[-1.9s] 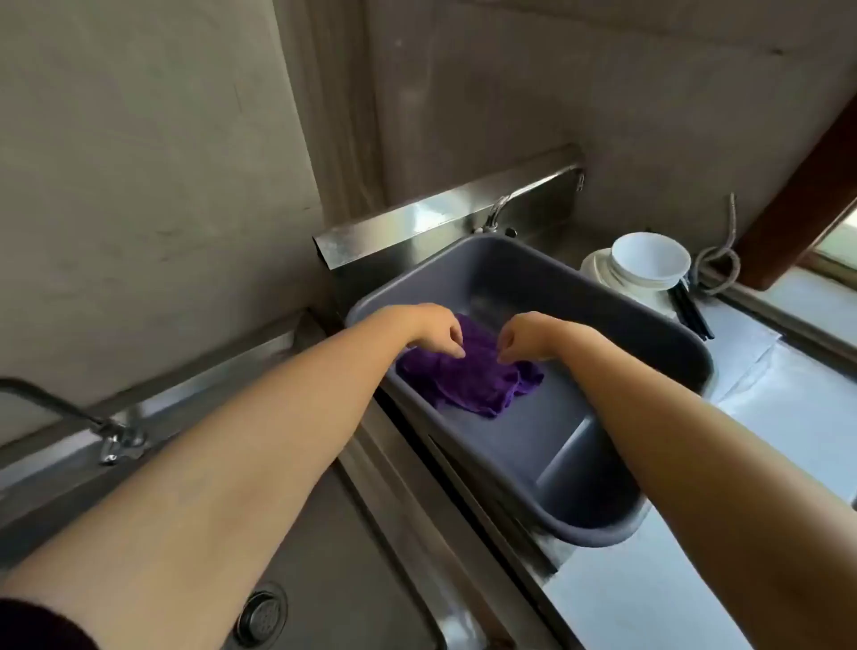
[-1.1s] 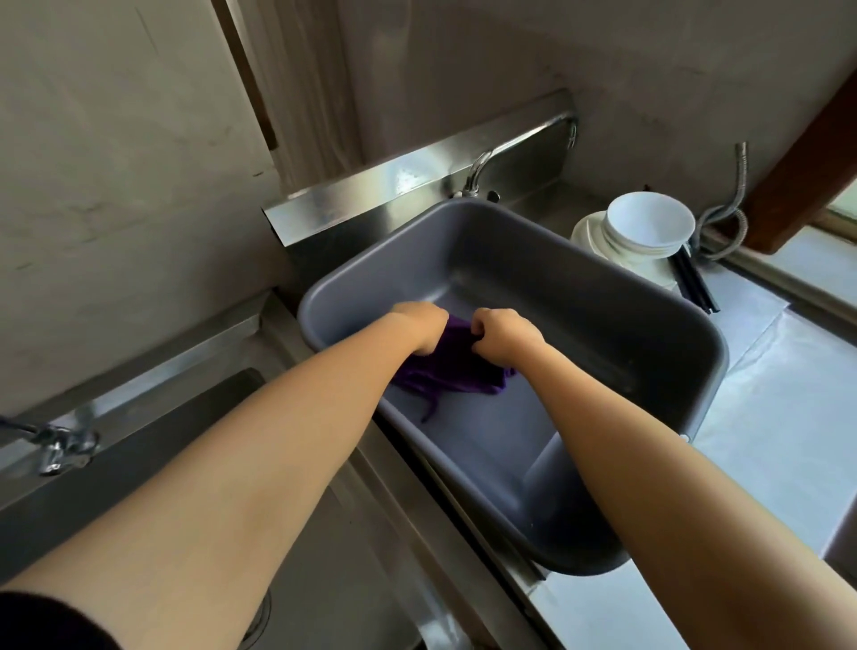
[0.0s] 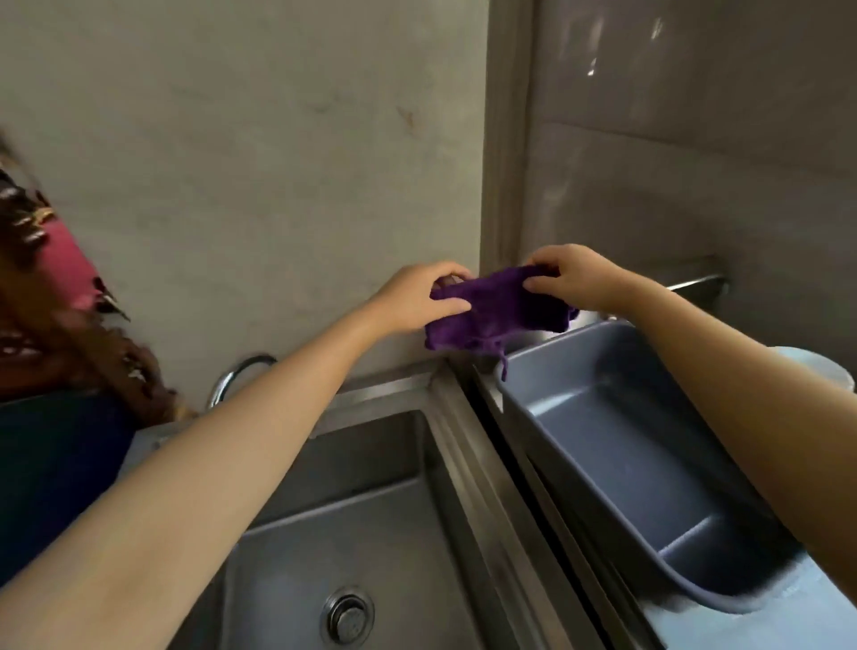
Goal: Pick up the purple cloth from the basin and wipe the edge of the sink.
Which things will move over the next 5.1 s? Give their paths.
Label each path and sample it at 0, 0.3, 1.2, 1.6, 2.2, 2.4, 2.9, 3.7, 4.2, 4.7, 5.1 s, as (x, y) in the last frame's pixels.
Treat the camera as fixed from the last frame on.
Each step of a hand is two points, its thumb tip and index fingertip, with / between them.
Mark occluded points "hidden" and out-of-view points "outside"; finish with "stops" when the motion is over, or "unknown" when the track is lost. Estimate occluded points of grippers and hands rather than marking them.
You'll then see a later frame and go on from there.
purple cloth: (498, 308) (331, 354) (97, 577) (105, 595) (134, 540) (145, 516) (151, 504) (247, 430) (176, 454) (161, 460) (159, 483)
left hand: (469, 305)/(475, 284) (293, 361)/(300, 335) (52, 596)/(60, 579) (62, 619)/(82, 608) (68, 617)/(83, 586) (71, 617)/(84, 589) (91, 578)/(98, 558) (129, 509)/(116, 490) (125, 507)/(118, 489) (139, 505)/(117, 488) (138, 506)/(119, 488)
right hand: (526, 280)/(520, 282) (349, 319)/(342, 318) (110, 526)/(127, 524) (101, 561)/(120, 546) (121, 557)/(133, 512) (130, 530)/(142, 491) (139, 519)/(148, 483) (246, 434)/(265, 418) (161, 468)/(171, 447) (154, 476)/(154, 452) (159, 499)/(151, 478)

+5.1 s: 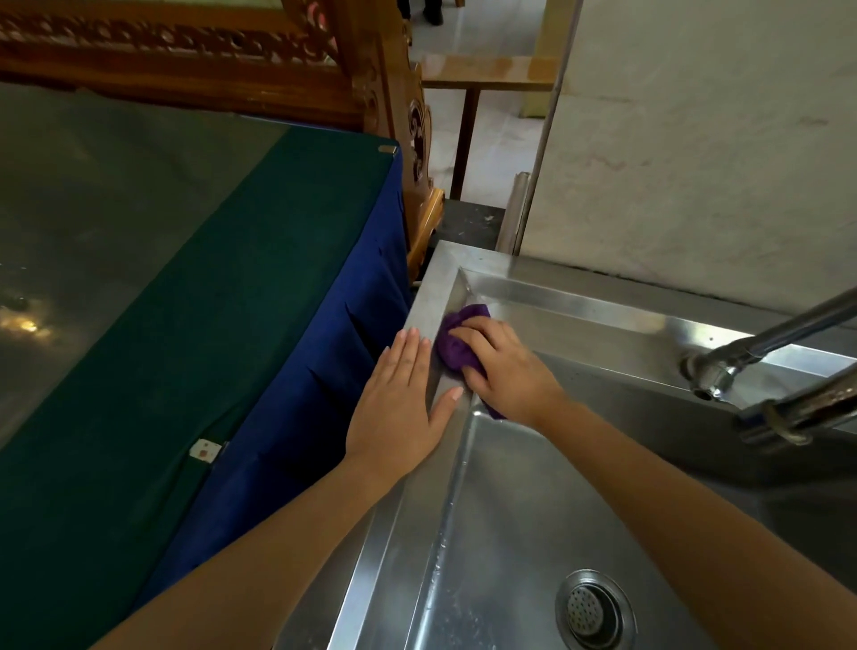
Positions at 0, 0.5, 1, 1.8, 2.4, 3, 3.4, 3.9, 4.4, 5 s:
purple cloth: (463, 340) (475, 309) (444, 273) (441, 345) (401, 467) outside outside (355, 554) (403, 362) (371, 438)
left hand: (456, 385)/(425, 329) (457, 384)/(424, 329) (460, 385)/(422, 328) (433, 424)/(411, 363) (378, 596)/(363, 495) outside outside outside/(308, 621) (381, 599)/(346, 513) (384, 604)/(355, 509)
right hand: (462, 367)/(456, 329) (478, 322)/(474, 286) (436, 279)/(434, 260) (424, 358)/(438, 327) (384, 495)/(399, 439) outside outside (336, 584)/(343, 525) (402, 362)/(408, 335) (355, 462)/(355, 425)

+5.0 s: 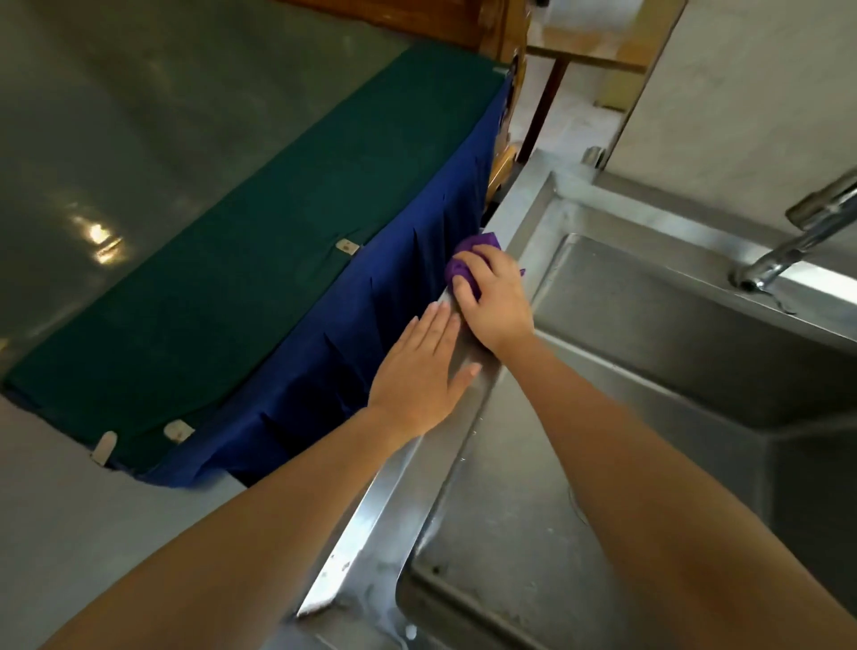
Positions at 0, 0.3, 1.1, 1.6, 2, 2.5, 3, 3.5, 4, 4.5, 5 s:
purple cloth: (473, 264) (444, 310) (318, 511) outside (405, 533) (344, 634) outside outside outside outside outside
left hand: (478, 358)/(456, 307) (436, 420)/(419, 361) (310, 645)/(289, 558) outside/(279, 595) outside/(280, 596) outside/(282, 596) outside outside outside outside outside
right hand: (459, 277)/(459, 256) (432, 327)/(429, 305) (306, 551)/(305, 504) outside/(360, 620) (391, 514)/(411, 478) (324, 641)/(340, 608) outside outside outside outside outside

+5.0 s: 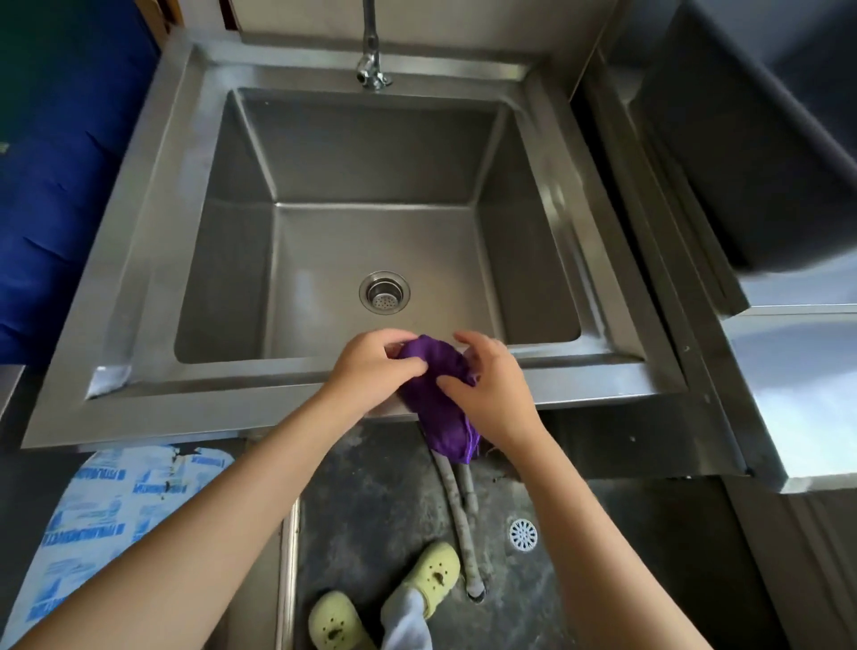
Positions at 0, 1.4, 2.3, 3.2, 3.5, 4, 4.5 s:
purple cloth: (439, 393) (450, 353) (604, 336) (586, 251) (573, 221) (599, 298) (577, 335)
left hand: (423, 360)/(425, 337) (416, 359)/(403, 334) (466, 363)/(443, 329) (563, 362)/(542, 325) (548, 372)/(522, 351) (565, 363)/(542, 326) (551, 360)/(533, 333)
right hand: (440, 374)/(452, 331) (427, 372)/(435, 357) (591, 351)/(596, 357) (569, 275)/(574, 247) (551, 244)/(561, 213) (575, 326)/(585, 292) (558, 340)/(555, 367)

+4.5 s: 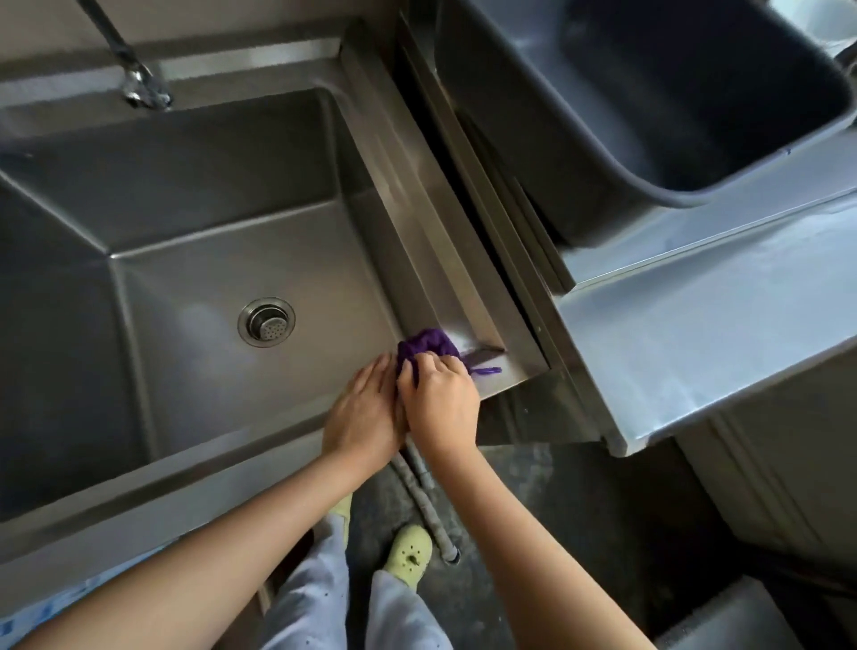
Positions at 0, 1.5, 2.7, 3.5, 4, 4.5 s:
purple cloth: (430, 351) (455, 233) (373, 105) (345, 54) (337, 49) (295, 56)
left hand: (405, 390)/(396, 353) (449, 263)/(456, 219) (373, 120)/(371, 90) (343, 78)/(338, 64) (337, 71)/(336, 44) (298, 74)/(295, 49)
right hand: (411, 364)/(418, 389) (469, 273)/(473, 235) (385, 132)/(397, 97) (361, 76)/(365, 42) (350, 70)/(359, 37) (311, 80)/(302, 52)

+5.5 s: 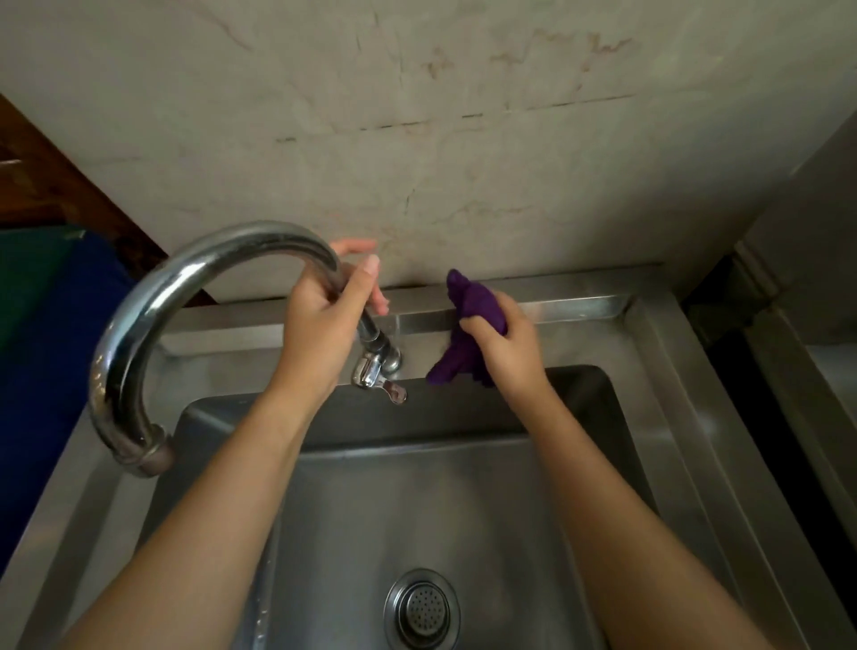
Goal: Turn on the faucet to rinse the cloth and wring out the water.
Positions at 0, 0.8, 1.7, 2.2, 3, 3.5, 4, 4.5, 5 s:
purple cloth: (467, 331) (417, 351) (427, 342) (536, 356) (529, 340) (550, 336) (432, 413) (271, 456) (329, 400)
left hand: (372, 259)/(373, 246) (366, 238)/(362, 292) (382, 235)/(374, 285) (384, 235)/(376, 285) (385, 232)/(377, 282) (385, 240)/(379, 292) (312, 375)/(317, 347) (281, 418)/(264, 385) (329, 393)/(319, 366)
right hand: (465, 320)/(464, 300) (408, 343)/(386, 340) (405, 372)/(404, 345) (531, 354)/(541, 325) (522, 351)/(526, 327) (535, 354)/(550, 336) (424, 399)/(430, 375) (369, 443)/(365, 430) (392, 376)/(377, 400)

